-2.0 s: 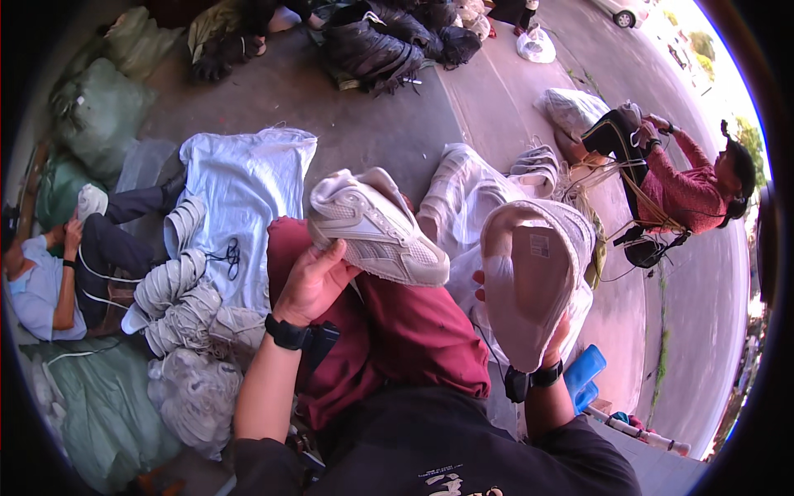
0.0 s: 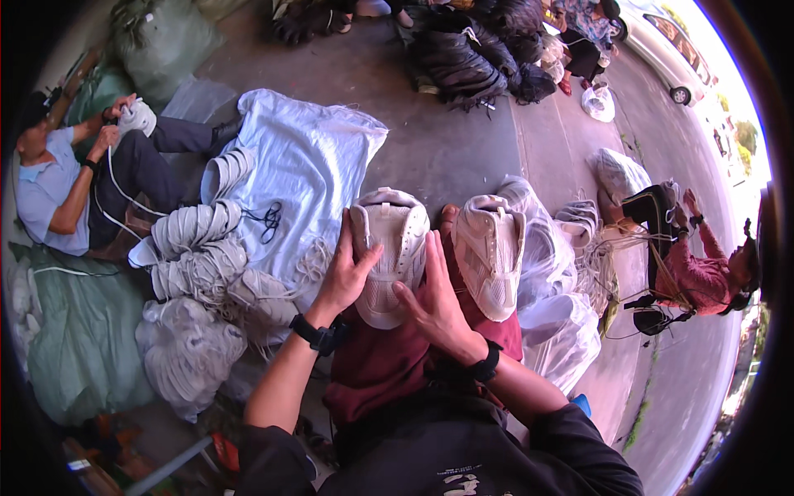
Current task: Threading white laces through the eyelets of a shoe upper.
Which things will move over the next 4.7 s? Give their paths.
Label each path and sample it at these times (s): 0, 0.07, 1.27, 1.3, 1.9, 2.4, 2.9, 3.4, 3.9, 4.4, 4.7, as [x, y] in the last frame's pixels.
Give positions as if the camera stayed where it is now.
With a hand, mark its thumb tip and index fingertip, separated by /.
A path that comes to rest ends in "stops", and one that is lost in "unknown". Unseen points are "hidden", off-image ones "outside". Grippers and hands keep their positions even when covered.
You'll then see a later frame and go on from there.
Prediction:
left hand: [382, 243]/[350, 207] [374, 241]/[347, 207] [385, 246]/[343, 199] [387, 246]/[346, 197] [396, 225]/[380, 193] [404, 225]/[377, 184] [438, 242]/[419, 193] [539, 249]/[541, 230] [548, 225]/[544, 223] [505, 145]/[494, 150] [524, 168]/[518, 163]
right hand: [400, 286]/[437, 230] [410, 289]/[439, 235] [443, 280]/[449, 241] [443, 281]/[450, 240] [392, 295]/[422, 232] [410, 302]/[433, 238] [539, 265]/[557, 233] [532, 245]/[553, 215] [533, 249]/[555, 218] [538, 246]/[559, 217] [532, 244]/[555, 214]

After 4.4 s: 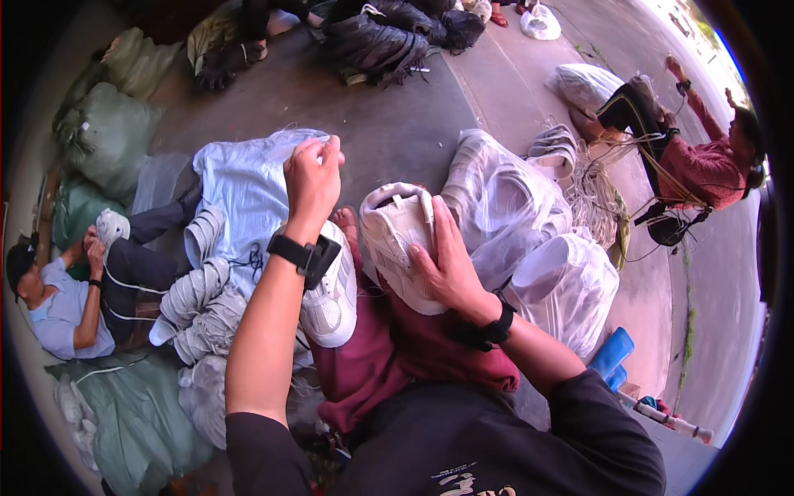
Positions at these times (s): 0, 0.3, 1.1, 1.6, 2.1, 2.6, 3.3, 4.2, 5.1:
white sneaker upper: [403, 246] [400, 242] [402, 240] [394, 251] [383, 260] [368, 281] [378, 264] [389, 249] [415, 257]
white shoelace: hidden hidden hidden hidden hidden hidden [207, 357] [194, 358] [103, 446]
left hand: [340, 148]/[337, 158] [360, 168]/[355, 163] [366, 187]/[366, 193] [245, 270]/[246, 265] [257, 348]/[267, 339] [247, 372]/[257, 373] [209, 353]/[209, 353] [189, 366]/[190, 365] [81, 431]/[72, 416]
right hand: [419, 246]/[442, 198] [413, 244]/[438, 195] [397, 243]/[424, 194] [361, 267]/[381, 218] [328, 287]/[346, 244] [303, 324]/[324, 286] [296, 300]/[332, 268] [310, 285]/[342, 254] [281, 415]/[281, 391]

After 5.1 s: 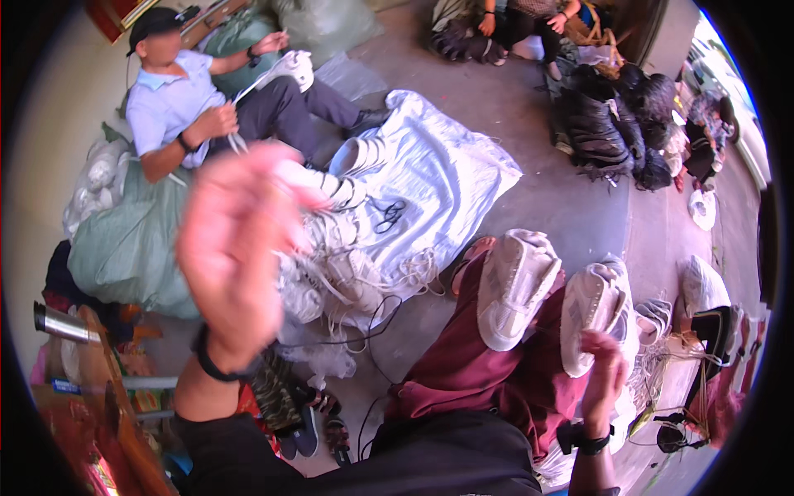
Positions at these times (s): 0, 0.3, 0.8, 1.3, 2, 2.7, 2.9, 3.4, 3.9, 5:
white shoelace: [313, 267] [555, 353] [688, 351] [649, 336] [567, 353] [545, 360] [560, 358] [576, 326] [556, 338] [566, 351]
left hand: [266, 191]/[275, 149] [614, 408]/[648, 376] [640, 359]/[660, 337] [495, 255]/[504, 241] [325, 211]/[333, 211] [304, 222]/[308, 215] [402, 220]/[406, 200] [598, 343]/[610, 322] [583, 381]/[599, 325] [535, 403]/[553, 374]
right hand: [619, 348]/[595, 337] [609, 338]/[542, 356] [733, 347]/[735, 347] [727, 374]/[728, 373] [694, 390]/[689, 389] [691, 392]/[691, 392] [697, 361]/[693, 360] [612, 347]/[594, 360] [585, 353]/[564, 359] [623, 319]/[618, 304]

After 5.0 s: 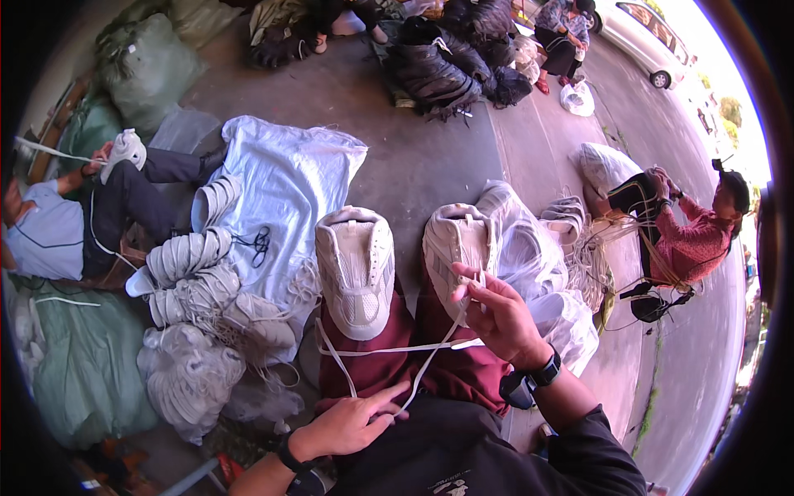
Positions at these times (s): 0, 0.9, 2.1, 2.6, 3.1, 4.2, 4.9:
white shoelace: [409, 350] [414, 340] [404, 343] [409, 336] [405, 350] [408, 348] [394, 355]
left hand: [398, 416]/[410, 377] [407, 337]/[417, 345] [406, 323]/[406, 315] [424, 323]/[422, 315] [410, 317]/[410, 316] [415, 325]/[412, 323] [387, 321]/[399, 314]
right hand: [479, 283]/[464, 267] [433, 312]/[413, 315] [418, 331]/[412, 325] [415, 345]/[408, 323] [419, 351]/[414, 332] [415, 351]/[415, 337] [408, 331]/[399, 332]

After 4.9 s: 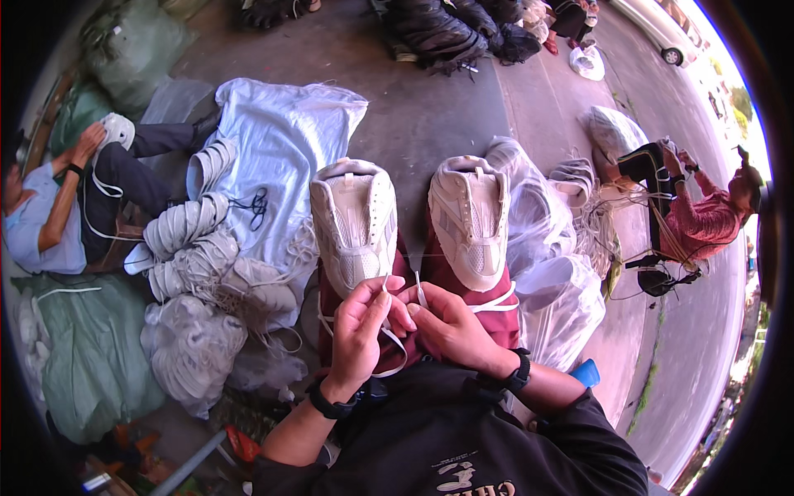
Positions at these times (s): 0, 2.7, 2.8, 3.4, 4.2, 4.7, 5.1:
white shoelace: [397, 332] [407, 316] [410, 316] [416, 314] [419, 314] [423, 311] [440, 309]
left hand: [388, 292]/[403, 282] [372, 286]/[376, 249] [373, 283]/[376, 248] unknown
right hand: [413, 303]/[403, 304] [410, 296]/[409, 314] [419, 286]/[417, 309] [433, 276]/[424, 308] [433, 280]/[431, 316] [443, 273]/[437, 307] [444, 281]/[442, 310]

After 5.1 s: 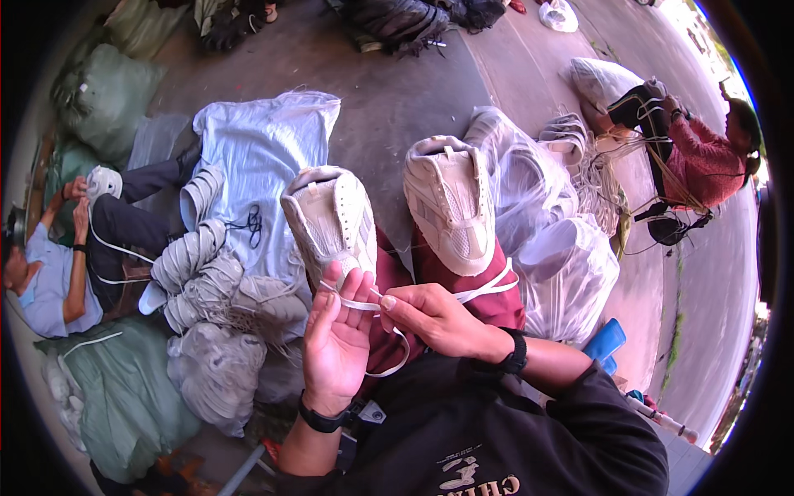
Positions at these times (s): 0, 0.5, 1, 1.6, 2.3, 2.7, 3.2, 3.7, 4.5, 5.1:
white shoelace: [392, 325] [418, 310] [435, 308] [438, 287] [424, 222] [412, 190] [425, 172] stops
left hand: [334, 297]/[341, 261] [358, 289]/[363, 254] [365, 276]/[372, 254] [424, 250]/[419, 237] [397, 172]/[408, 178] [387, 119]/[397, 110] [386, 105]/[404, 113] [386, 104]/[411, 111] [406, 115]/[411, 109] [387, 115]/[407, 127]
right hand: [389, 297]/[397, 325] [425, 270]/[425, 304] [452, 264]/[452, 301] [455, 250]/[454, 286] [440, 206]/[442, 242] [445, 211]/[451, 244] [451, 200]/[456, 233] stops

